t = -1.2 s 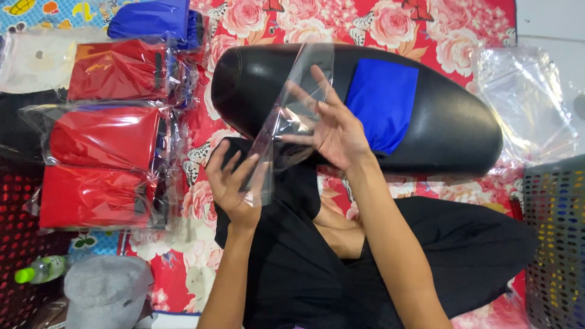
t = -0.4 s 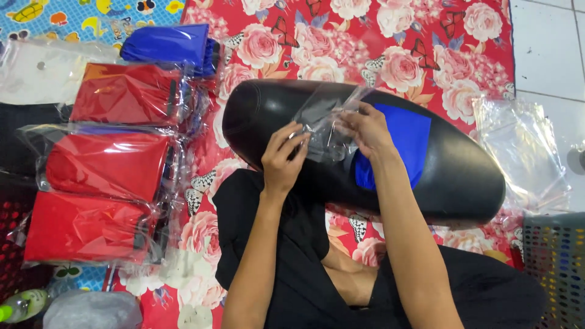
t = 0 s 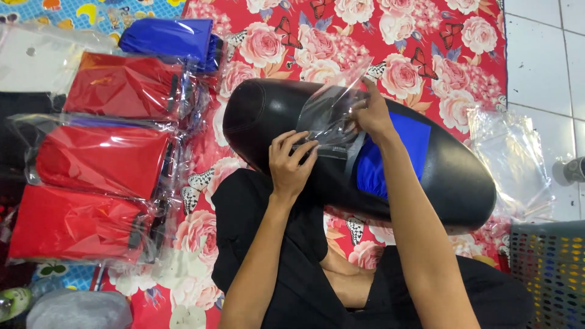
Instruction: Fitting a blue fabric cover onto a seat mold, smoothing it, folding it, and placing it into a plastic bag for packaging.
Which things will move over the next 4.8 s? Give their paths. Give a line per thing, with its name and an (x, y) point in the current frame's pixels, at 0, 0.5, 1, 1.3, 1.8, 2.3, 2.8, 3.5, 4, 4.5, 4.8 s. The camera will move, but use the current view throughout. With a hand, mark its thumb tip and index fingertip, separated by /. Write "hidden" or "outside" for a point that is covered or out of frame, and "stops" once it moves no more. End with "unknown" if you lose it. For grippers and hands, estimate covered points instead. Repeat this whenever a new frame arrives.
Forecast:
clear plastic bag: (334, 111) (321, 115) (315, 115) (317, 116) stops
folded blue fabric cover: (396, 154) (396, 154) (396, 154) (396, 154) (396, 154) (396, 154) (396, 154) (411, 178) (397, 207) (366, 222) (402, 193)
left hand: (315, 145)/(314, 143) (329, 154)/(332, 153) (325, 148)/(324, 147) (328, 149)/(327, 149) (327, 153)/(330, 146) (336, 157)/(334, 157) (376, 180)/(351, 168) (414, 209)/(395, 202) (346, 170)/(361, 193) (352, 216)/(349, 201) (321, 175)/(335, 154)
right hand: (350, 115)/(362, 78) (344, 113)/(346, 94) (321, 164)/(336, 121) (349, 144)/(350, 142) (373, 144)/(367, 141) (397, 183)/(428, 182) (396, 197)/(401, 199) (416, 203)/(414, 206) (417, 228)/(424, 211) (392, 236)/(398, 219) (416, 221)/(428, 210)

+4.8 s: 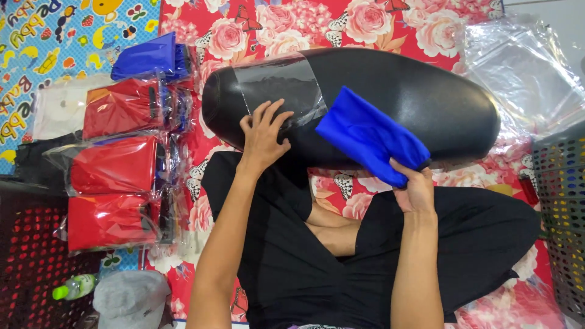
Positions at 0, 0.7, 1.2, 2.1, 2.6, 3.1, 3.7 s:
clear plastic bag: (279, 90) (277, 83) (281, 84) (282, 86) (286, 88) (294, 89) (300, 86)
folded blue fabric cover: (373, 137) (350, 149) (327, 150) (339, 137) stops
left hand: (286, 139)/(290, 115) (278, 107)/(280, 101) (281, 114)/(283, 119) (285, 118)/(300, 109) (287, 124)/(309, 115) (298, 132)/(324, 124) (305, 145)/(326, 121)
right hand: (387, 160)/(401, 147) (366, 163)/(374, 153) (343, 164)/(351, 155) (354, 157)/(363, 152) (347, 154)/(357, 149) stops

